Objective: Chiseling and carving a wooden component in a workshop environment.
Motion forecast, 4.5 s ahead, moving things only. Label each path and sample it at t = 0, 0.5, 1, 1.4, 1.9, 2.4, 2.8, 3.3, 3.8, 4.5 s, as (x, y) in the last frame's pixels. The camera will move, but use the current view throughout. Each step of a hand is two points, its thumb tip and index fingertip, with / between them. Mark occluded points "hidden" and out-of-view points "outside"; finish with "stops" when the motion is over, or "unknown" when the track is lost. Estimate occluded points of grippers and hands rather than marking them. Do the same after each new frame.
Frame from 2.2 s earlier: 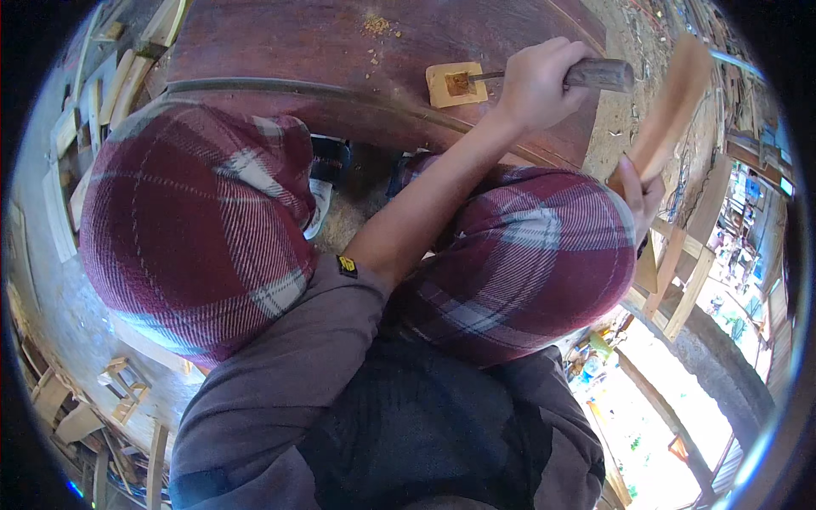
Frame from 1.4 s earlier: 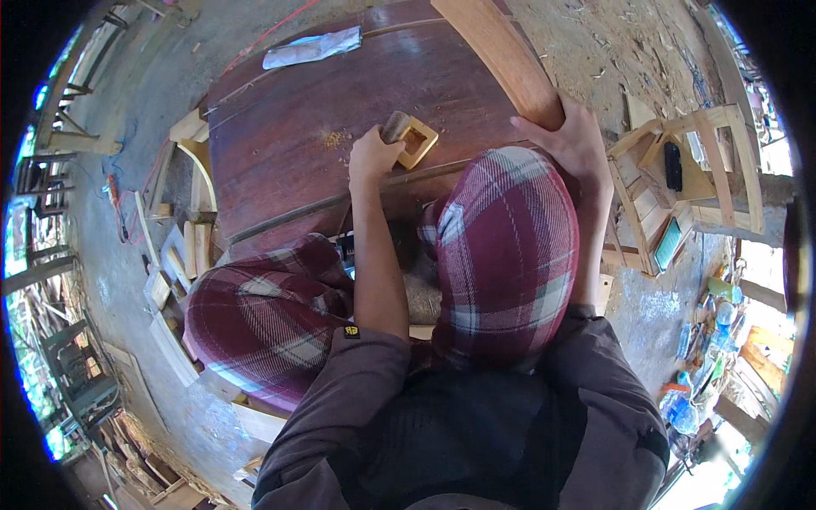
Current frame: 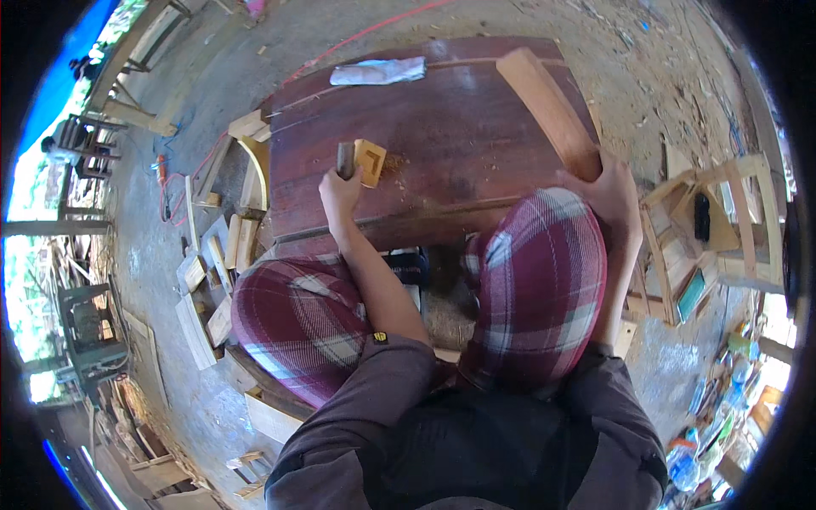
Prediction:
chisel with dark wooden handle: (344, 170) (410, 151) (436, 158) (434, 147) (479, 124) (498, 163) (495, 155) (485, 154) (488, 154) (516, 138)
long wooden mallet stick: (552, 115) (549, 114) (552, 119) (557, 114) (589, 149) (622, 178) (618, 164) (614, 147) (609, 135) (616, 122)
small wooden block with square hole: (369, 162) (441, 162) (464, 165) stops
left hand: (357, 169)/(340, 176) (426, 158)/(413, 167) (453, 158)/(435, 157) (452, 151)/(435, 149) (507, 131)/(481, 123) (573, 148)/(567, 133) (552, 124)/(549, 102) (539, 124)/(534, 99) (543, 125)/(535, 101) (530, 120)/(521, 97)
right hand: (561, 176)/(586, 157) (562, 174)/(588, 157) (562, 179)/(587, 166) (566, 171)/(592, 161) (579, 177)/(606, 160) (594, 170)/(626, 157) (588, 197)/(614, 160) (591, 162)/(617, 149) (585, 164)/(613, 148) (580, 144)/(601, 120)

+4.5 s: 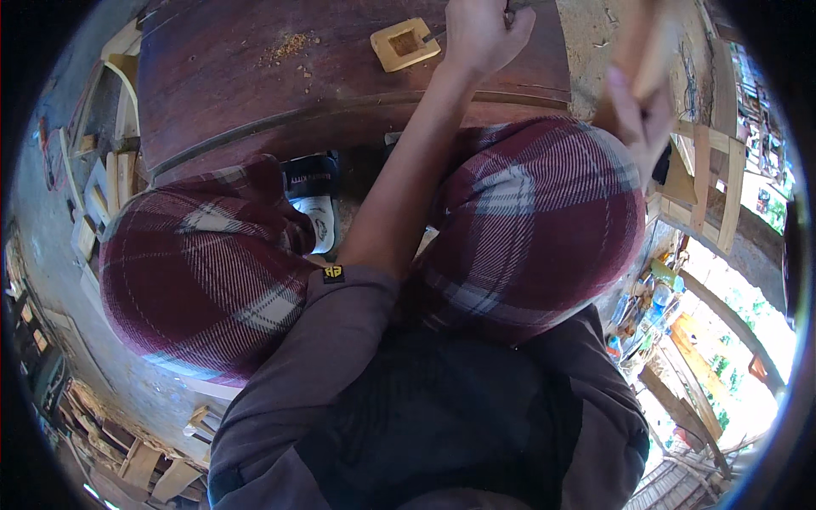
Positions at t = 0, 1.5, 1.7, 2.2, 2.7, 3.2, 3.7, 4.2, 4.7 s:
chisel with dark wooden handle: (491, 20) outside (503, 6) (504, 11) (491, 18) (439, 47) (439, 47) (439, 47) outside
long wooden mallet stick: (641, 51) (659, 60) (577, 21) (592, 46) (601, 42) (589, 27) (581, 17) (579, 7) (561, 21)
left hand: (521, 5)/outside (508, 10)/outside (519, 18)/outside (521, 24)/(521, 2) unknown
right hand: (590, 55)/(615, 38) (613, 79)/(611, 56) (554, 62)/(571, 62) (568, 68)/(604, 26) (558, 64)/(537, 19) (574, 74)/(564, 0) (568, 75)/(561, 6) (567, 70)/(557, 3) (561, 82)/(544, 23)

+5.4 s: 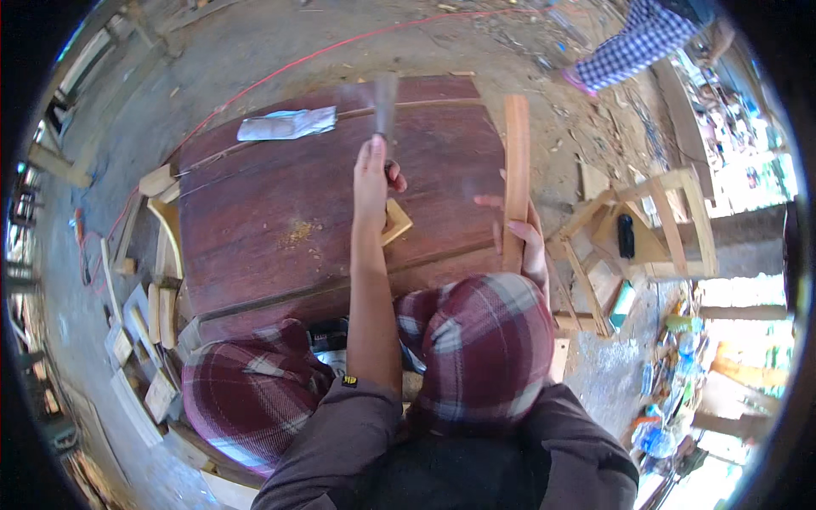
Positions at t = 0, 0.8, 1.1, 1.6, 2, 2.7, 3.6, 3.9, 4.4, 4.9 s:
chisel with dark wooden handle: (383, 131) (334, 176) (398, 176) (481, 188) (464, 180) (457, 180) (451, 172) (446, 172) (441, 170) (439, 167)
long wooden mallet stick: (516, 178) (506, 172) (501, 174) (527, 163) (514, 170) (505, 176) (514, 170) (513, 172) (480, 148) (570, 146)
left hand: (391, 138)/(399, 145) (366, 162)/(358, 182) (406, 185)/(394, 169) (484, 197)/(482, 174) (469, 189)/(458, 173) (470, 188)/(455, 170) (465, 180)/(449, 162) (460, 178)/(443, 162) (451, 175)/(438, 164) (449, 175)/(436, 164)
right hand: (513, 226)/(507, 177) (502, 233)/(500, 179) (501, 233)/(497, 183) (513, 226)/(529, 189) (502, 221)/(518, 186) (499, 219)/(512, 187) (509, 220)/(521, 188) (509, 220)/(519, 189) (498, 237)/(509, 166) (518, 217)/(559, 156)

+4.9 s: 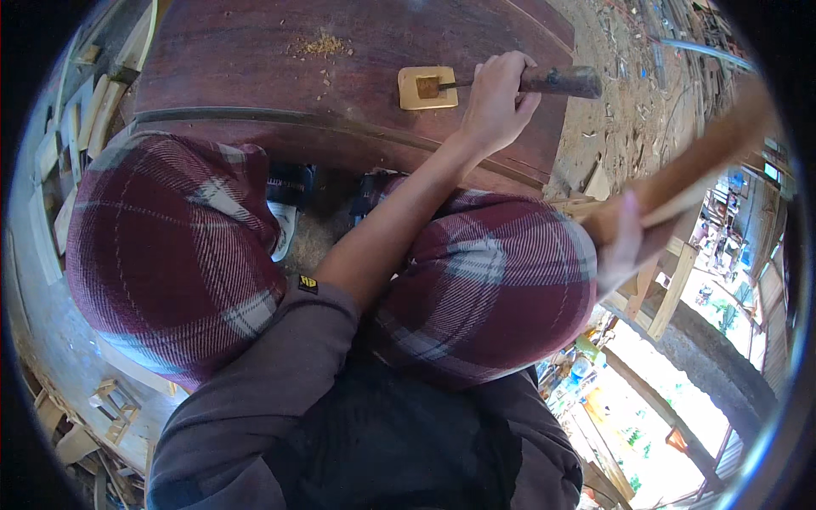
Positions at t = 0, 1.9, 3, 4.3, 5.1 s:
chisel with dark wooden handle: (529, 80) (529, 80) (533, 86) (548, 88) (525, 82)
long wooden mallet stick: (682, 172) (696, 192) (610, 101) (703, 241) (692, 219)
left hand: (534, 94)/(530, 75) (535, 91)/(528, 71) (542, 99)/(535, 78) (557, 101)/(551, 79) (537, 92)/(528, 73)
right hand: (605, 186)/(656, 165) (602, 186)/(635, 164) (589, 172)/(633, 160) (627, 221)/(682, 206) (621, 212)/(667, 194)

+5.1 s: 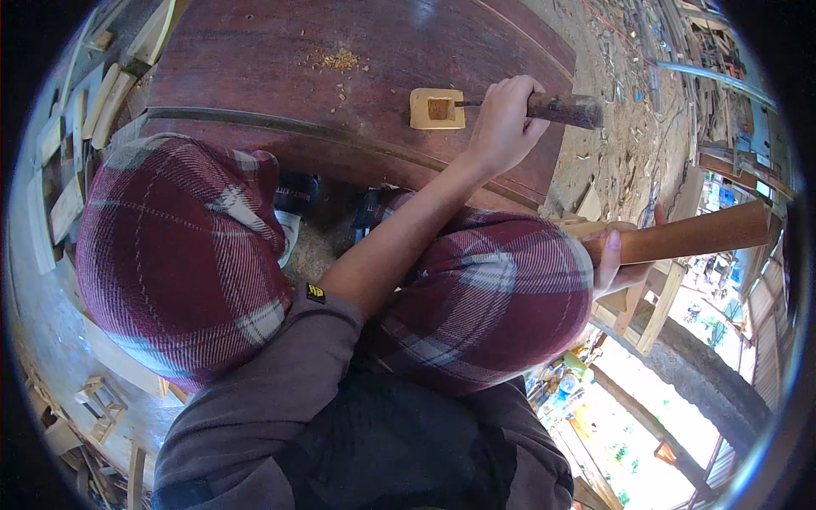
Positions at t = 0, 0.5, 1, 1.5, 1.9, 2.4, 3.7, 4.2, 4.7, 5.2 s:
long wooden mallet stick: (682, 237) (680, 234) (679, 230) (678, 228) (687, 249) (683, 242) (676, 195) (611, 136) (688, 229) (679, 215)
right hand: (617, 230)/(660, 214) (614, 228)/(661, 212) (613, 225)/(660, 211) (612, 225)/(660, 213) (622, 234)/(673, 219) (617, 229)/(665, 214) (599, 205)/(625, 172) (574, 183)/(606, 167) (642, 211)/(661, 211) (616, 215)/(662, 196)

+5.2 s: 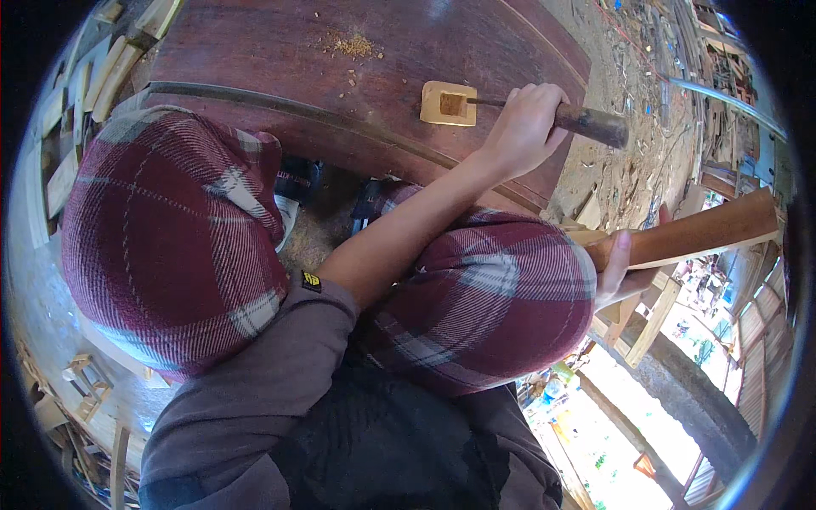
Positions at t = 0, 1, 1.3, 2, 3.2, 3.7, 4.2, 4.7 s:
chisel with dark wooden handle: (555, 115) (545, 112) (539, 108) (548, 111) (503, 84) (505, 110) hidden hidden
long wooden mallet stick: (686, 237) (636, 169) (598, 141) (667, 232) (591, 149) (602, 102) (590, 101) (585, 101)
left hand: (564, 129)/(563, 107) (560, 126)/(556, 103) (548, 125)/(545, 105) (550, 119)/(548, 102) (517, 99)/(510, 94) (513, 125)/(517, 93) unknown
right hand: (625, 231)/(669, 216) (587, 208)/(616, 188) (591, 189)/(614, 188) (601, 244)/(630, 222) (547, 199)/(578, 171) (547, 168)/(583, 119) (535, 157)/(586, 121) (528, 159)/(583, 123)

